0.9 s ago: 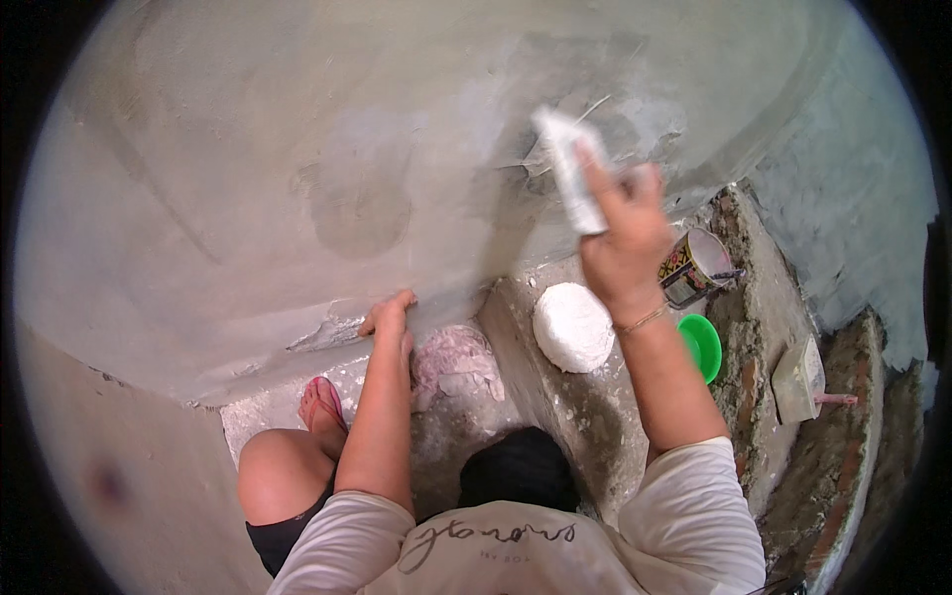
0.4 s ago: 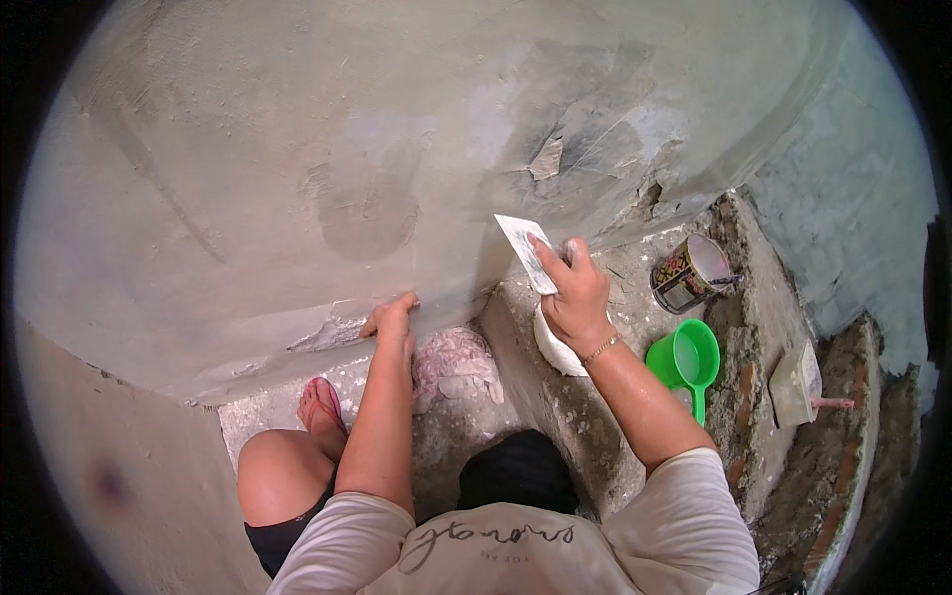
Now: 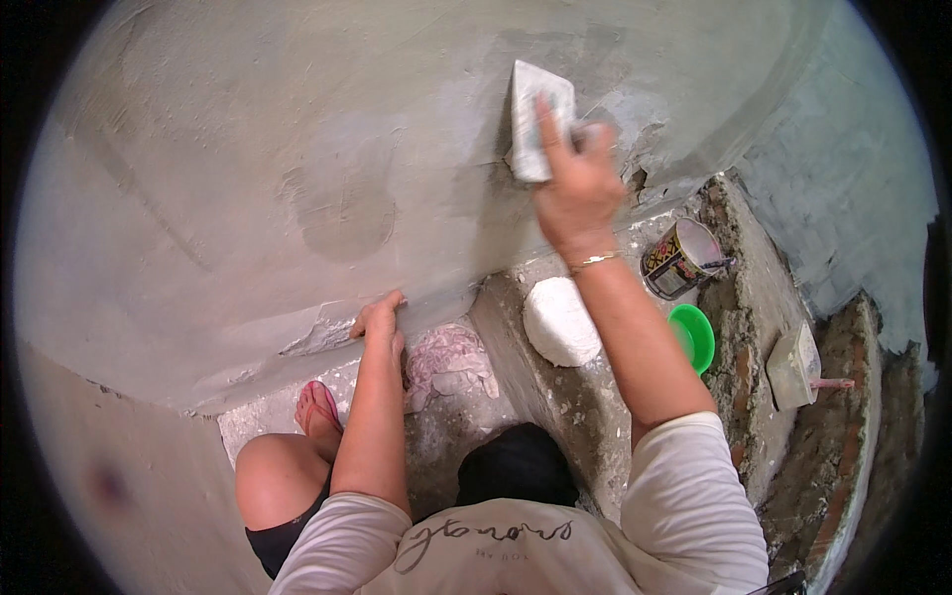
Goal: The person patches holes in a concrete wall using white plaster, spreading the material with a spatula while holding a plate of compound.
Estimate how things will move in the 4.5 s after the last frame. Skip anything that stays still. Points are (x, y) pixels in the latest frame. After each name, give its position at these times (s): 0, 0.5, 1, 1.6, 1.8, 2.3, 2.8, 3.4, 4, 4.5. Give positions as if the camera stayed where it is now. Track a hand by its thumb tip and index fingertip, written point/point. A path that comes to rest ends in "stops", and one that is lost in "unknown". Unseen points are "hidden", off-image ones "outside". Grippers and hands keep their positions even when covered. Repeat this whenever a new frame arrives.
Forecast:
flat plaster-coated spatula: (540, 122) (558, 134) (502, 298) (644, 352) (650, 356) (592, 283) (570, 309) (548, 329) (580, 320) (591, 300)
left hand: (399, 295)/(366, 316) (394, 296)/(374, 309) (399, 294)/(371, 312) (384, 290)/(385, 292) (388, 290)/(389, 291) (542, 375)/(496, 311) (551, 371)/(517, 307) unknown
right hand: (553, 167)/(542, 109) (573, 173)/(562, 117) (521, 320)/(505, 286) (638, 364)/(634, 350) (645, 364)/(644, 358) (594, 301)/(589, 290) (576, 322)/(572, 310) (553, 340)/(554, 325) (573, 322)/(577, 320) (574, 310)/(576, 307)

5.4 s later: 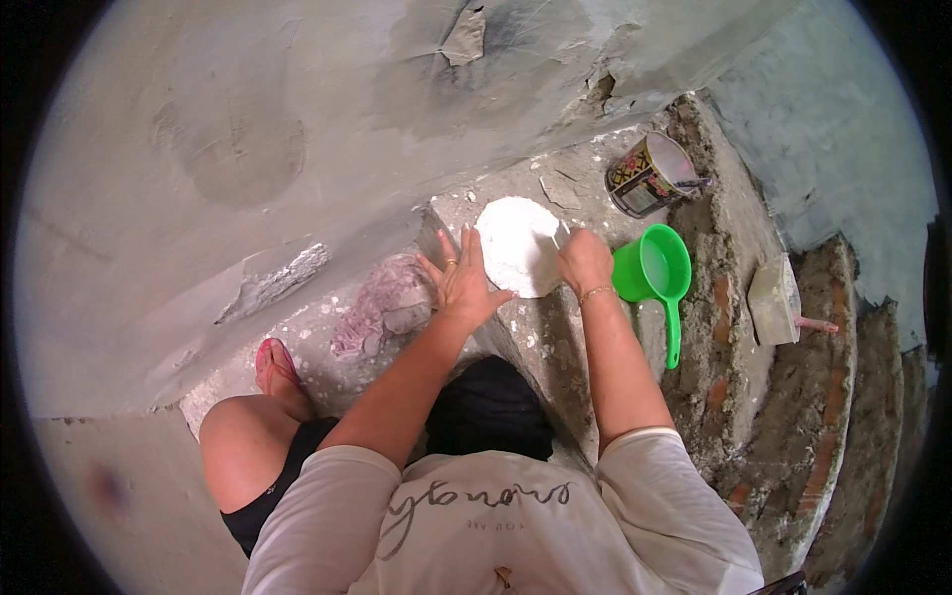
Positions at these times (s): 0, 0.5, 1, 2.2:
flat plaster-coated spatula: (562, 238) (556, 232) (575, 96) (524, 52)
right hand: (545, 245)/(561, 251) (566, 230)/(560, 229) (556, 119)/(576, 87) (504, 84)/(521, 43)

